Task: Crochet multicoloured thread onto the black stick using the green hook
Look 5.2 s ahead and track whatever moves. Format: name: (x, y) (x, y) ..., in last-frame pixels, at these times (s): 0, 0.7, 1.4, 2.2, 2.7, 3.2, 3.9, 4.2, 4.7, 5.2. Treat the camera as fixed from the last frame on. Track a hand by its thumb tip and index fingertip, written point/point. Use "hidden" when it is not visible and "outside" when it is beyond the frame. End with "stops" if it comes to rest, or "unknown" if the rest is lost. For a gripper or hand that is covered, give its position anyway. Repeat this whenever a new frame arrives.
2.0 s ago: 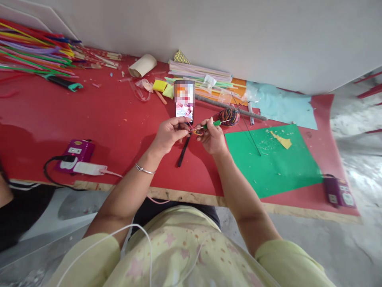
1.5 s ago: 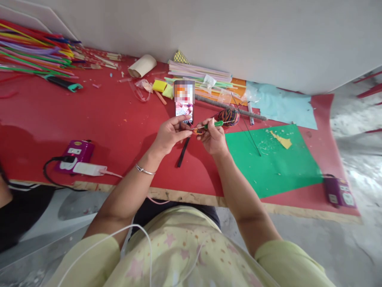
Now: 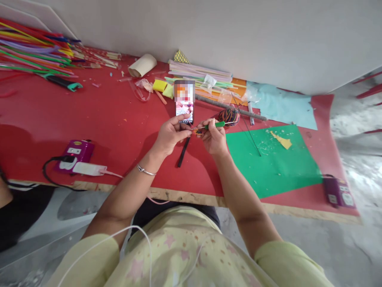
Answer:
green crochet hook: (213, 126) (213, 125) (213, 126) (214, 127) (204, 141) (198, 151) (206, 140) (208, 137) stops
multicoloured thread crochet piece: (195, 131) (195, 131) (195, 131) (194, 130) (189, 128) (185, 128) (188, 128) stops
left hand: (192, 133)/(190, 117) (192, 133)/(190, 118) (191, 132)/(190, 118) (191, 129)/(187, 118) (188, 126)/(183, 116) stops
right hand: (211, 117)/(206, 124) (211, 117)/(205, 124) (211, 119)/(205, 125) (208, 122)/(201, 126) (193, 136)/(190, 133) (186, 140)/(184, 134) (195, 134)/(190, 131) (197, 133)/(193, 129) (195, 134)/(190, 131) (198, 132)/(193, 128)

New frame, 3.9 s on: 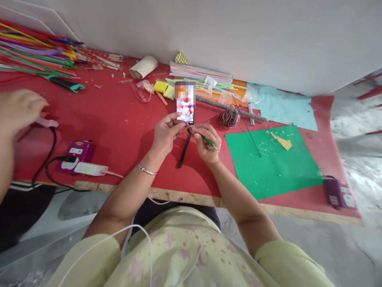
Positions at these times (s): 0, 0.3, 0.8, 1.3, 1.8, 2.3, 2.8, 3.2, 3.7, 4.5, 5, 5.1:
green crochet hook: (207, 140) (209, 138) (207, 139) (208, 137) (209, 137) (210, 137) (213, 133) (213, 134) (214, 133) (212, 135) stops
right hand: (196, 135)/(190, 131) (198, 134)/(194, 130) (196, 135)/(191, 131) (198, 133)/(193, 129) (199, 132)/(194, 129) (199, 132)/(194, 129) (204, 128)/(197, 127) (203, 128)/(197, 127) (205, 127)/(198, 128) (201, 129)/(195, 129) stops

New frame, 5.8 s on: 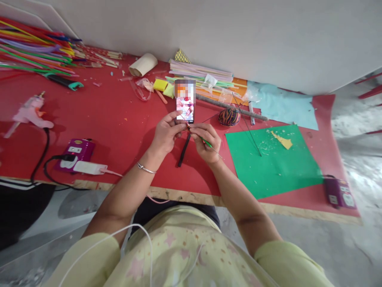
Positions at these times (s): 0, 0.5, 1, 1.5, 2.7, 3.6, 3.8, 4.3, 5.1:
green crochet hook: (205, 142) (199, 148) (198, 152) (203, 143) (206, 139) (210, 134) (209, 134) (213, 129) (211, 129)
right hand: (194, 136)/(189, 132) (189, 139)/(184, 134) (188, 139)/(183, 134) (192, 136)/(187, 131) (195, 134)/(190, 129) (199, 129)/(194, 127) (199, 129)/(194, 126) (207, 122)/(201, 123) (203, 123)/(198, 125)

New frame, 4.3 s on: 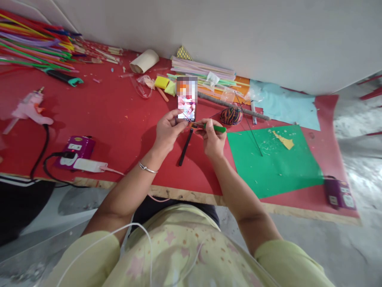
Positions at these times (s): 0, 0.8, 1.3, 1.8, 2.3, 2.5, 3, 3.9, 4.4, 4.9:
green crochet hook: (215, 128) (213, 128) (213, 127) (213, 127) (213, 128) (211, 131) (210, 133) (206, 139) (208, 129) (202, 142)
multicoloured thread crochet piece: (195, 126) (193, 127) (193, 126) (193, 126) (193, 126) (192, 127) (191, 126) (189, 126) (190, 126) (187, 125)
right hand: (209, 121)/(203, 121) (205, 122)/(200, 123) (205, 122)/(201, 123) (206, 121)/(201, 122) (203, 123)/(200, 123) (200, 126)/(196, 125) (199, 128)/(195, 125) (194, 132)/(190, 128) (199, 125)/(196, 123) (191, 134)/(187, 129)

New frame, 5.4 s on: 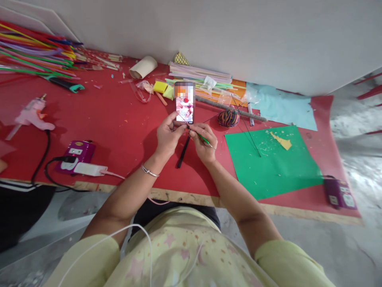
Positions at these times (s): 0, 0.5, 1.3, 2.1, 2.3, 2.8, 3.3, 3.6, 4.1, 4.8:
green crochet hook: (202, 139) (203, 140) (205, 134) (205, 134) (205, 134) (209, 133) (207, 133) (205, 134) stops
right hand: (192, 133)/(189, 128) (193, 132)/(189, 126) (197, 130)/(192, 126) (195, 133)/(191, 128) (194, 133)/(190, 129) (201, 129)/(194, 128) (200, 129)/(194, 127) (198, 130)/(192, 127) (195, 129)/(190, 125) (197, 127)/(193, 123)

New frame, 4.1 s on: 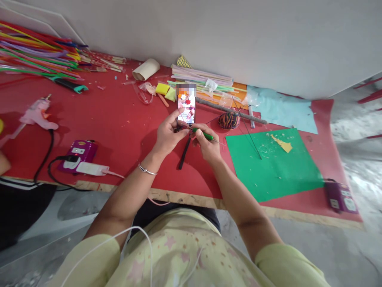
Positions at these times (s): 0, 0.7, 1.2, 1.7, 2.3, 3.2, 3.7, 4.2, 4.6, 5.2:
left hand: (191, 131)/(185, 109) (190, 127)/(180, 108) (189, 124)/(178, 109) (189, 125)/(180, 110) (187, 126)/(184, 114) (188, 125)/(184, 114) (189, 126)/(184, 113) (187, 127)/(184, 113) (189, 129)/(186, 114) (190, 130)/(188, 116)
right hand: (196, 131)/(192, 126) (198, 128)/(194, 125) (197, 129)/(194, 124) (201, 126)/(195, 124) (206, 125)/(199, 126) (204, 124)/(199, 126) (204, 127)/(199, 126) (203, 128)/(198, 127) stops

